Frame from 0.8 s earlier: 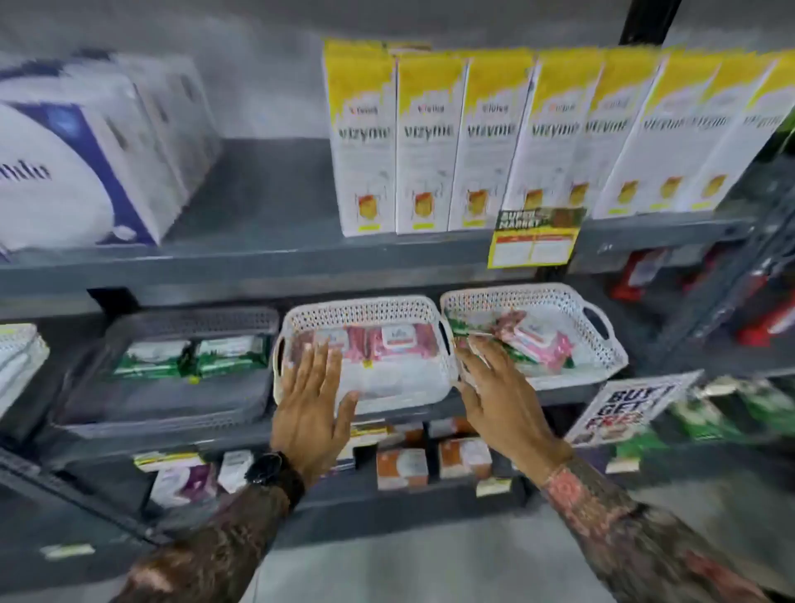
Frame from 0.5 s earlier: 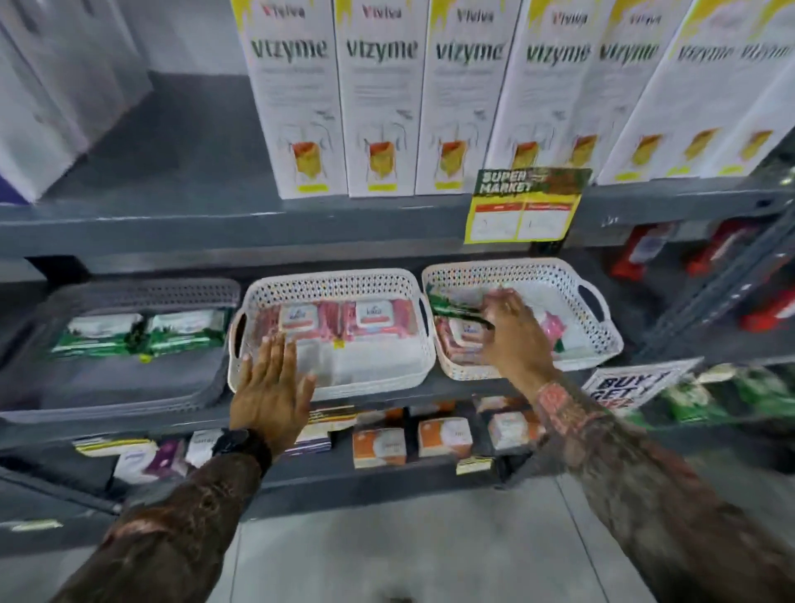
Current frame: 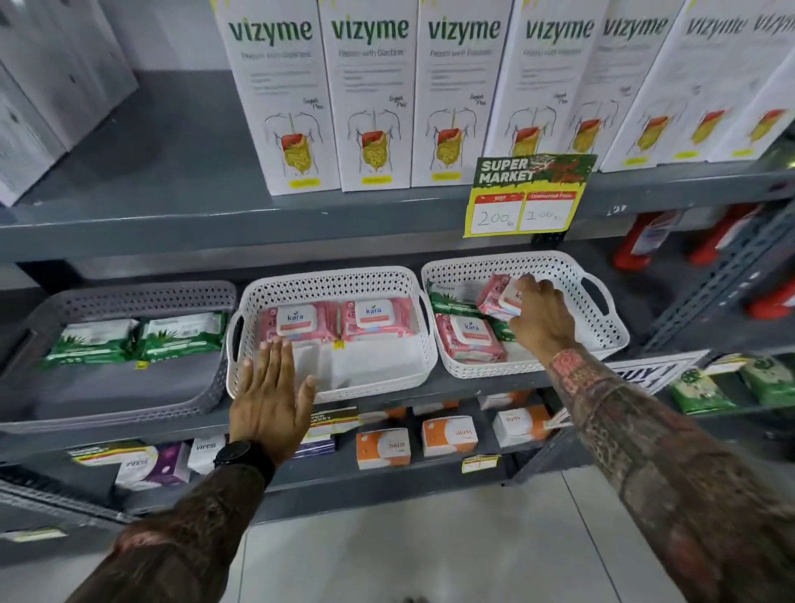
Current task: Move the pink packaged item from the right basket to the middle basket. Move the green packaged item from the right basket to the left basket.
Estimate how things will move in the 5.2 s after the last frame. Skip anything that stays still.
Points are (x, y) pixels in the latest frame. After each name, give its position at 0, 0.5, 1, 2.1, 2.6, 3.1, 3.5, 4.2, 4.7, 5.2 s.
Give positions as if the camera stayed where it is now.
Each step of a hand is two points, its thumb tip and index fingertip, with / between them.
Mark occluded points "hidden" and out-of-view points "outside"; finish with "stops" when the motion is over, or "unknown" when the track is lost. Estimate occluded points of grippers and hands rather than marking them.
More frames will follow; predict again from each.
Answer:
pink Kara wipes pack: (507, 297) (326, 348) (326, 355) stops
pink Kara wipes pack: (470, 336) (470, 336) (470, 336) (370, 336) (386, 344) stops
green wipes pack: (452, 303) (452, 303) (452, 303) (452, 303) (438, 294) (439, 286) (297, 294) (44, 376) (93, 378) (93, 378)
green wipes pack: (506, 331) (506, 331) (506, 331) (506, 331) (506, 331) (506, 331) (506, 331) (506, 331) (506, 331) (523, 322)
left hand: (306, 379)/(281, 344) (305, 382)/(280, 346) (304, 381)/(279, 347) (305, 381)/(281, 346) (305, 381)/(283, 347) (305, 378)/(282, 344) (197, 381)/(174, 342) (44, 421)/(4, 392) (251, 379)/(226, 338) (372, 380)/(351, 340)
right hand: (518, 324)/(521, 287) (351, 360)/(324, 319) (423, 322)/(402, 275) (388, 351)/(357, 312) (438, 292)/(442, 266) (449, 307)/(443, 277) (325, 320)/(312, 262) (86, 382)/(53, 354) (297, 347)/(291, 296) (523, 334)/(505, 294)

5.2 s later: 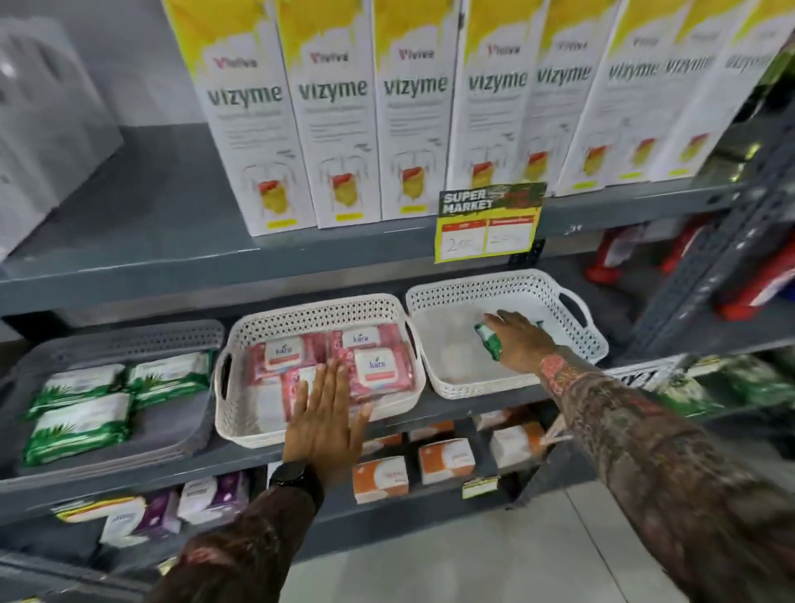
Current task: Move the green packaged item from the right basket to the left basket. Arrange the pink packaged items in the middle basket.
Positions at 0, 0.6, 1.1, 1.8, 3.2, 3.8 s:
pink Kara wipes pack: (302, 388) (302, 388) (302, 388) (302, 388) (263, 395) (302, 391)
pink Kara wipes pack: (376, 368) (376, 368) (376, 368) (376, 368) (324, 385) (371, 368)
green wipes pack: (81, 426) (81, 426) (81, 426) (79, 427) (51, 441) (51, 441)
green wipes pack: (499, 338) (460, 314) (165, 368) (156, 414) (154, 420) (154, 420)
left hand: (362, 406)/(340, 368) (347, 401)/(321, 361) (76, 464)/(45, 437) (66, 449)/(85, 405) (271, 380)/(282, 354) (289, 412)/(295, 370)
right hand: (507, 351)/(487, 312) (480, 340)/(457, 296) (169, 401)/(151, 342) (165, 423)/(148, 399) (329, 369)/(320, 337) (374, 390)/(358, 341)

